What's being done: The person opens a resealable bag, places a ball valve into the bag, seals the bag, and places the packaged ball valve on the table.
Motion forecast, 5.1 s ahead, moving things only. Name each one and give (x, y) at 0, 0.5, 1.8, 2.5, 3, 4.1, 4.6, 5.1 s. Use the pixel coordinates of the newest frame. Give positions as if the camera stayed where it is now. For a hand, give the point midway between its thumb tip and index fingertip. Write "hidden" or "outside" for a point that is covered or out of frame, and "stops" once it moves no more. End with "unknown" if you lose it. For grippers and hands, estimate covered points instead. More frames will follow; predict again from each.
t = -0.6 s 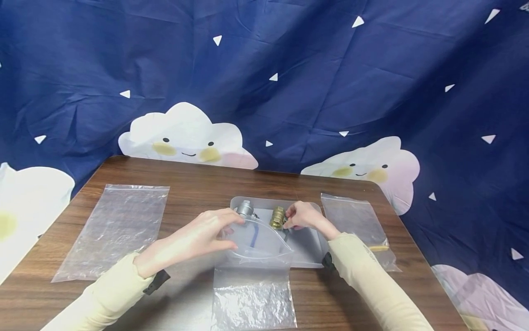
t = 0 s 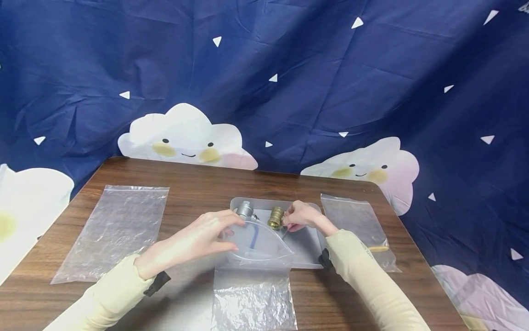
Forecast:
clear resealable plastic bag: (255, 276) (253, 276) (255, 279) (256, 278) (259, 276) (252, 283) (247, 285) (247, 286)
brass ball valve: (277, 219) (275, 219) (290, 194) (273, 204) (261, 221) (255, 247) (254, 257) (248, 272)
right hand: (291, 223) (287, 221) (305, 196) (292, 206) (278, 222) (270, 244) (267, 254) (266, 267)

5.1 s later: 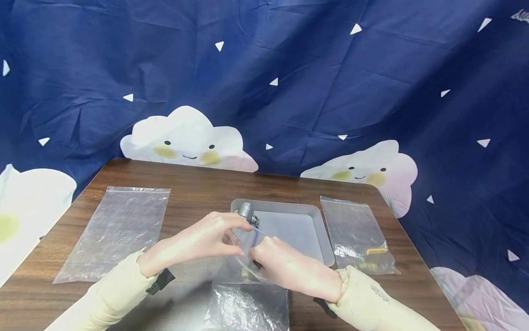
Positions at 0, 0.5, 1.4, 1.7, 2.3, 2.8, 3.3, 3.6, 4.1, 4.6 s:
clear resealable plastic bag: (248, 285) (245, 280) (249, 279) (252, 274) (258, 260) (261, 252) (260, 251) stops
brass ball valve: (249, 271) (248, 275) (252, 274) (251, 279) stops
left hand: (252, 240) (251, 241) (254, 246) (248, 239) (233, 223) (229, 219) (228, 212) (232, 209) (238, 211) (243, 213)
right hand: (266, 266) (270, 249) (302, 260) (302, 248) (311, 233) (317, 227) (318, 224) (317, 221) (306, 219) (305, 218)

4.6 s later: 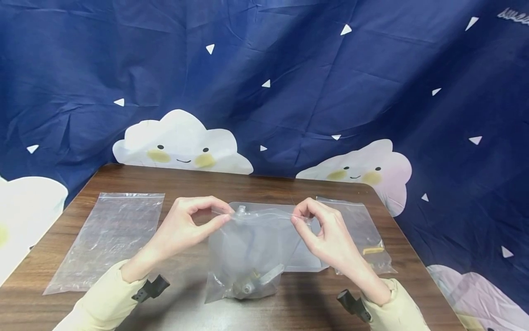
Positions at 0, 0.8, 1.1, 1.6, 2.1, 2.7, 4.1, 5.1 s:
left hand: (236, 216) (240, 214) (243, 216) (250, 218) (253, 219) (256, 224) (228, 217) (222, 215)
right hand: (299, 219) (290, 221) (284, 222) (281, 221) (276, 224) (265, 227) (302, 231) (308, 227)

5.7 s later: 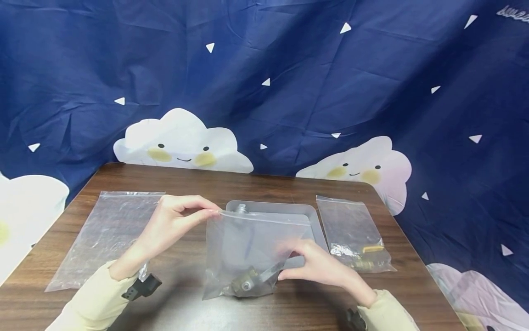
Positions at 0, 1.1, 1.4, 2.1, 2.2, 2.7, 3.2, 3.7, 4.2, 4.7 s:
clear resealable plastic bag: (250, 253) (232, 250) (215, 251) (184, 238) (181, 235) (174, 230) (173, 232) (177, 235) stops
brass ball valve: (246, 281) (230, 284) (215, 291) (189, 278) (186, 274) (177, 268) (177, 266) (177, 262) (175, 258) (175, 258)
left hand: (224, 213) (202, 203) (188, 200) (162, 184) (159, 181) (157, 179) (164, 184) (174, 190) (178, 192) (170, 187)
right hand: (282, 265) (262, 269) (247, 273) (214, 256) (211, 252) (200, 243) (202, 245) (212, 248) (212, 249) (209, 252)

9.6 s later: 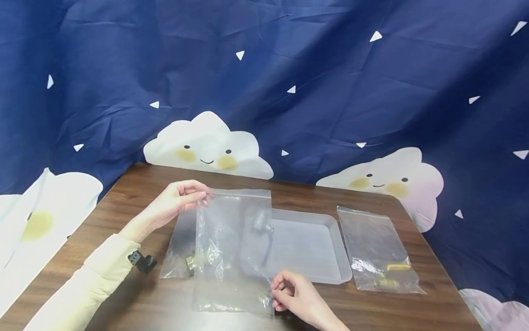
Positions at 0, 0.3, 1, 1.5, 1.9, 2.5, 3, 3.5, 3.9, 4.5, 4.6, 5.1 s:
clear resealable plastic bag: hidden (247, 258) (258, 276) (262, 277) (258, 277) (255, 280) (259, 283) (263, 282) (258, 285) (251, 286) (246, 287) (240, 289)

